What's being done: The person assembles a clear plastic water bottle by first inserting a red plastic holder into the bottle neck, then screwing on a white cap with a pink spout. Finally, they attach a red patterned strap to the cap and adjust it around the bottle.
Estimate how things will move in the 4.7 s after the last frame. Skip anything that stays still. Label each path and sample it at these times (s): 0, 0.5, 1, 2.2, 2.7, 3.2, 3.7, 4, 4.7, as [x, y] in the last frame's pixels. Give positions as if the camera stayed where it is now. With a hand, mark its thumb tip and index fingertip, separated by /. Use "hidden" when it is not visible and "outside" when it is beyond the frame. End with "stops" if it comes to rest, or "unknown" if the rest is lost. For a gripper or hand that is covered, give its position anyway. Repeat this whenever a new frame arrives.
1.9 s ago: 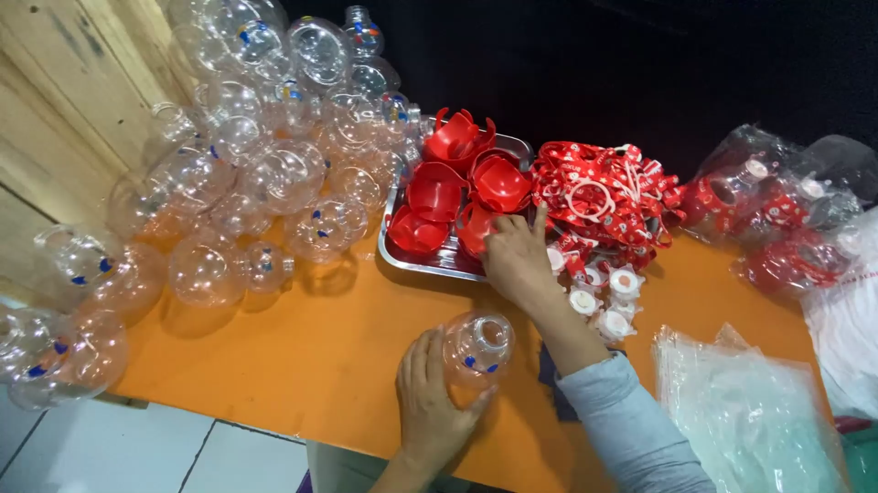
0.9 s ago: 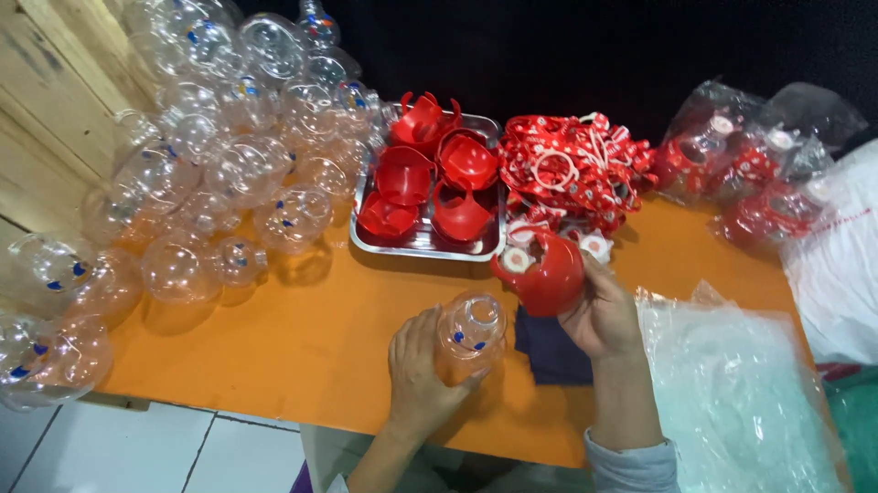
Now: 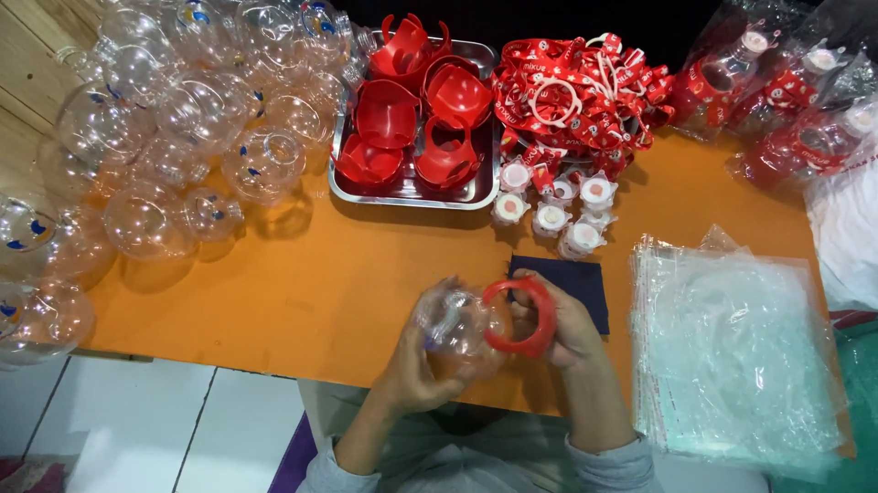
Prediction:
clear plastic bottle: [460, 329] [454, 312] [455, 318] [472, 334] [467, 297] [451, 284] [454, 294] stops
red plastic holder: [520, 316] [506, 332] [508, 340] [488, 330] [463, 285] [451, 277] [454, 288] stops
left hand: [475, 368]/[460, 288] [493, 364]/[469, 297] [492, 357]/[483, 316] [503, 360]/[445, 269] [477, 351]/[440, 259] [473, 331]/[418, 263] [471, 342]/[424, 266] [476, 337]/[424, 267] [480, 334]/[428, 264]
right hand: [523, 283]/[517, 277] [525, 284]/[505, 282] [521, 294]/[517, 317] [512, 279]/[498, 296] [487, 284]/[473, 254] [446, 316]/[460, 243] [452, 339]/[482, 246] [451, 343]/[467, 259] [451, 344]/[468, 262]

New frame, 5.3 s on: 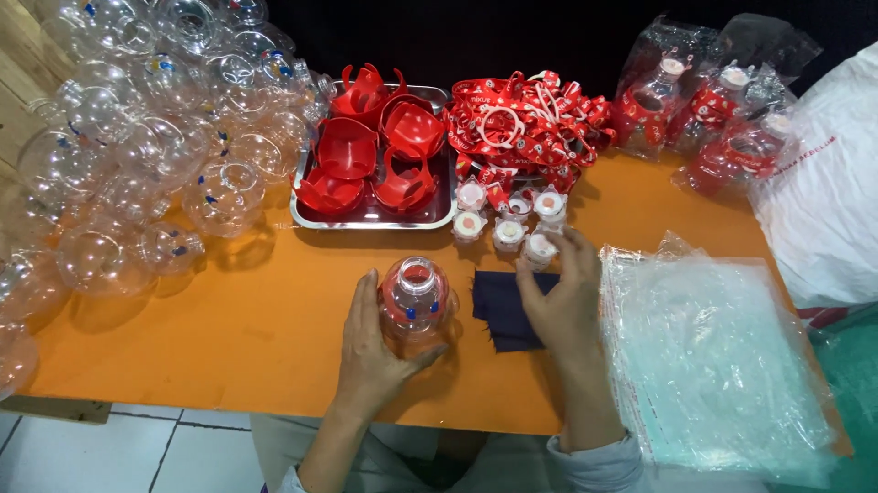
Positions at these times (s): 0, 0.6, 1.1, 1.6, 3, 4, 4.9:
white cap: [540, 246] [540, 243] [521, 239] [423, 279] [411, 277] [400, 276] [422, 260]
left hand: [445, 352]/[375, 276] [442, 347]/[382, 279] [443, 355]/[388, 282] [445, 354]/[396, 285] [447, 327]/[413, 267] [450, 329]/[413, 266] [457, 329]/[415, 264]
right hand: [523, 262]/[546, 231] [528, 251]/[543, 227] [518, 249]/[526, 233] [421, 304]/[413, 265] [391, 301]/[414, 243] [419, 299]/[414, 237] [422, 284]/[444, 229]

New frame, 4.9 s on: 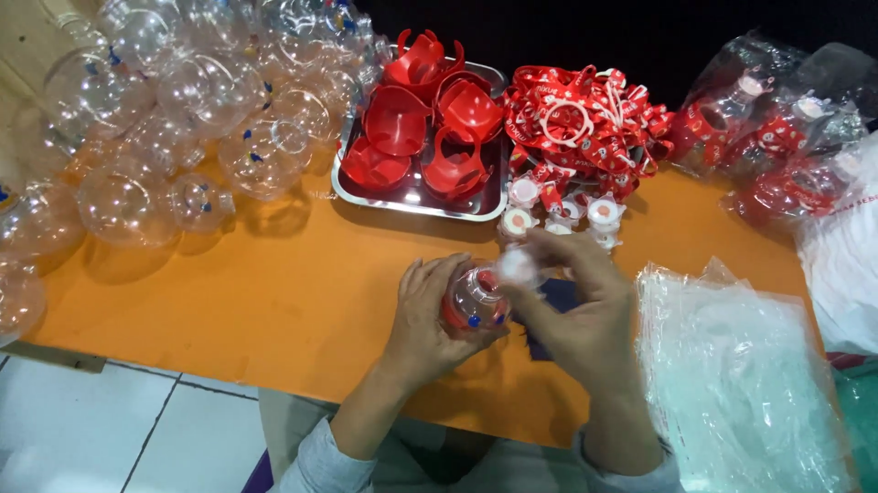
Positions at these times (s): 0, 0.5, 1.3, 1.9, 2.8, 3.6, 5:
white cap: [517, 267] [602, 251] [540, 261] stops
white cap with pink spout: [604, 212] [604, 212] [604, 212] [604, 211] [590, 199] [491, 275] [493, 278]
right hand: [493, 286]/[525, 231] [588, 259]/[611, 228] [521, 270]/[536, 254] [596, 223]/[610, 190] [591, 216]/[594, 180] [476, 304]/[496, 256] [489, 246]/[493, 217]

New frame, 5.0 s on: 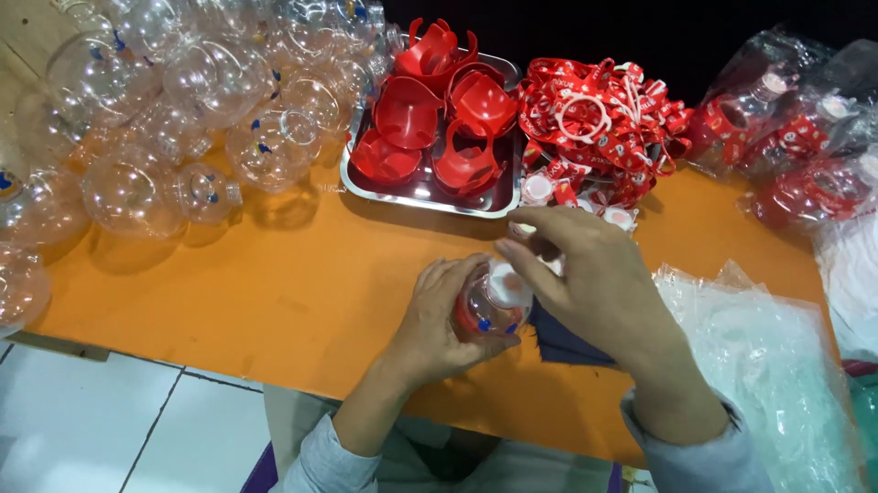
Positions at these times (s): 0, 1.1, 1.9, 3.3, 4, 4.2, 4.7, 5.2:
white cap with pink spout: [508, 283] [512, 281] [509, 285] [653, 204] [604, 255] [593, 251] stops
white cap with pink spout: [619, 218] [619, 218] [619, 218] [619, 218] [619, 218] [619, 218] [614, 216] [573, 241]
right hand: [502, 250]/[507, 219] [498, 303]/[490, 269] [488, 308]/[478, 261] [640, 219]/[656, 183] [596, 261]/[614, 222] [596, 254]/[625, 216] [600, 224]/[630, 194] [589, 254]/[567, 209]

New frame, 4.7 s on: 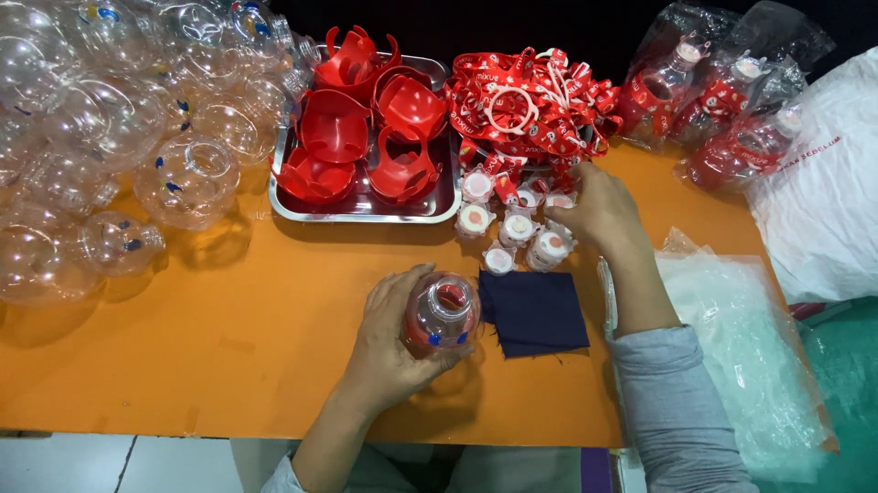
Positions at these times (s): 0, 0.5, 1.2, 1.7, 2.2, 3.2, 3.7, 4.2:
clear plastic bottle: [442, 316] [444, 316] [444, 314] [446, 316] [446, 317] [438, 304] [428, 292] [417, 287]
red plastic holder: [435, 322] [433, 322] [430, 322] [432, 324] [431, 326] [433, 310] [437, 292] [423, 284]
white cap with pink spout: [560, 203] [512, 239] [454, 289] [455, 298] [457, 295] [445, 268] [423, 250] [412, 237]
left hand: [471, 353]/[437, 272] [471, 354]/[433, 270] [472, 351]/[433, 269] [473, 357]/[435, 269] [473, 357]/[437, 266] [454, 344]/[418, 259] [450, 343]/[408, 264] [419, 344]/[373, 254]
right hand: [547, 213]/[572, 179] [529, 250]/[502, 207] [434, 316]/[448, 273] [446, 319]/[424, 293] [451, 329]/[419, 262] [422, 355]/[434, 259] [424, 329]/[458, 257] [442, 348]/[464, 295]

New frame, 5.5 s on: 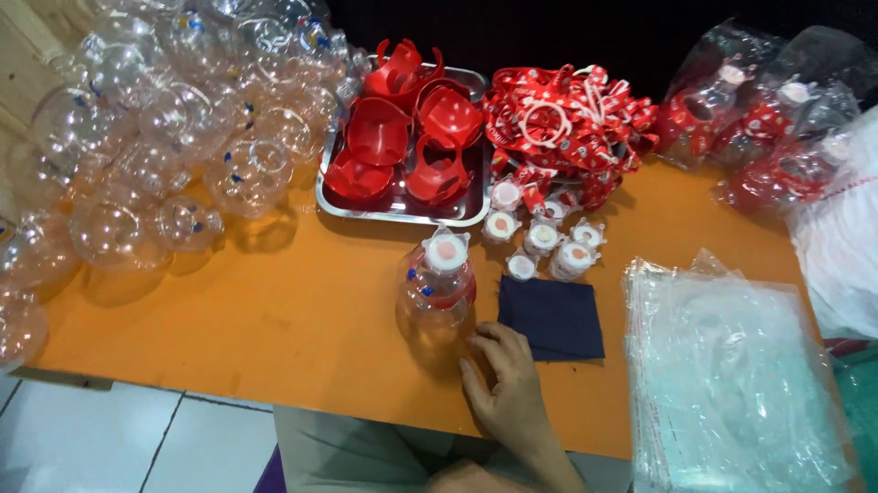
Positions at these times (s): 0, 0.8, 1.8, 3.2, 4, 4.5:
red patterned strap with pink ring: [543, 125] [545, 131] [726, 3] [548, 369] [603, 343] [624, 352]
left hand: outside [471, 319]/[399, 256] [422, 297]/[423, 244] [537, 397]/[557, 353] [534, 369]/[527, 320] [495, 348]/[475, 363]
right hand: [463, 361]/[468, 341] [564, 143]/[599, 131] outside [647, 318]/[631, 376] [741, 296]/[739, 340] [789, 301]/[784, 345]

